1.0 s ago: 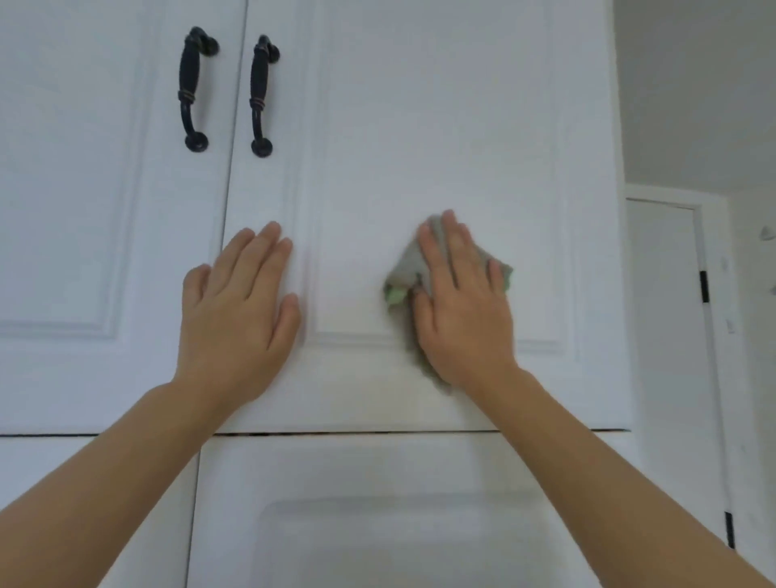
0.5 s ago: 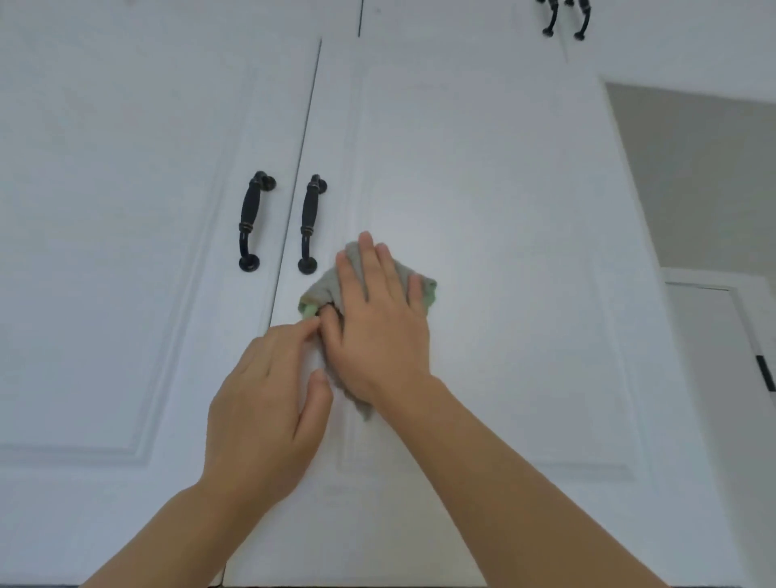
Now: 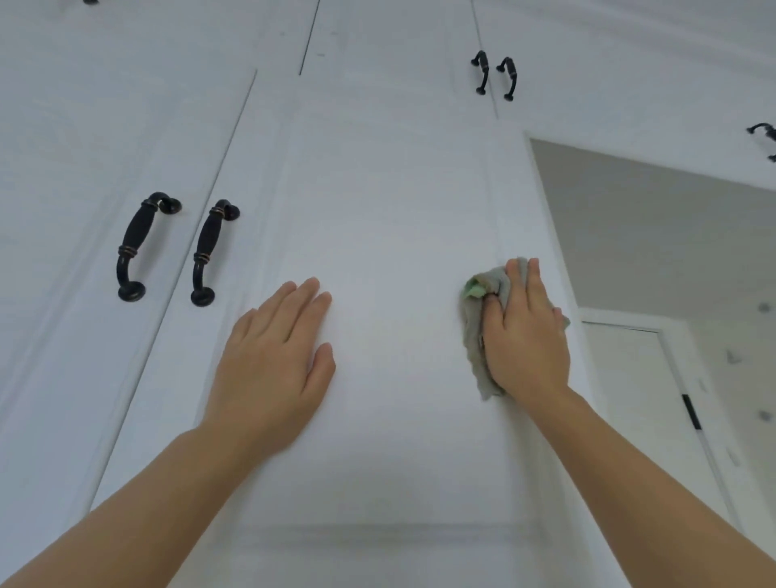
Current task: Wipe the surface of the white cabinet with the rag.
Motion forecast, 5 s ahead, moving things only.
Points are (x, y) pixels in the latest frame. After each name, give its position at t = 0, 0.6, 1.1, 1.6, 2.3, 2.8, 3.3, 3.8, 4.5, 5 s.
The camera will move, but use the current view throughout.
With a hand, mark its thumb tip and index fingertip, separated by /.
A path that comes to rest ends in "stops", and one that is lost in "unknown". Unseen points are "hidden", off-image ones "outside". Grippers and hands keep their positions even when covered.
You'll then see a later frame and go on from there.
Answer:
gray-green rag: (504, 315) (478, 374) (356, 414) outside outside outside outside outside hidden outside
left hand: (322, 342)/(319, 299) (286, 394)/(288, 340) (148, 456)/(176, 378) (157, 583)/(191, 485) outside outside outside outside outside unknown
right hand: (496, 295)/(513, 257) (460, 352)/(482, 309) (317, 404)/(348, 342) outside/(204, 569) outside outside outside outside unknown

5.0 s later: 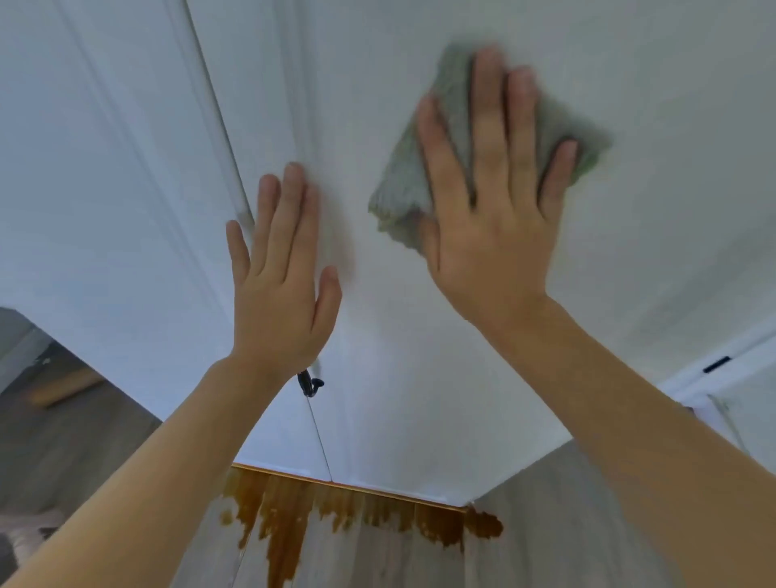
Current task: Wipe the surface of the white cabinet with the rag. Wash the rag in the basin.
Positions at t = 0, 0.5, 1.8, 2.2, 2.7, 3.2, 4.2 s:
gray-green rag: (478, 152) (387, 236) (527, 383) (415, 400) (350, 413) (246, 399) hidden
left hand: (322, 256)/(299, 183) (311, 341)/(308, 284) (410, 360)/(425, 322) (350, 407)/(364, 376) (314, 396)/(306, 355) (264, 377)/(263, 398) unknown
right hand: (430, 174)/(438, 93) (360, 256)/(342, 205) (515, 381)/(580, 374) (434, 393)/(450, 396) (360, 389)/(363, 370) (245, 396)/(227, 309) unknown

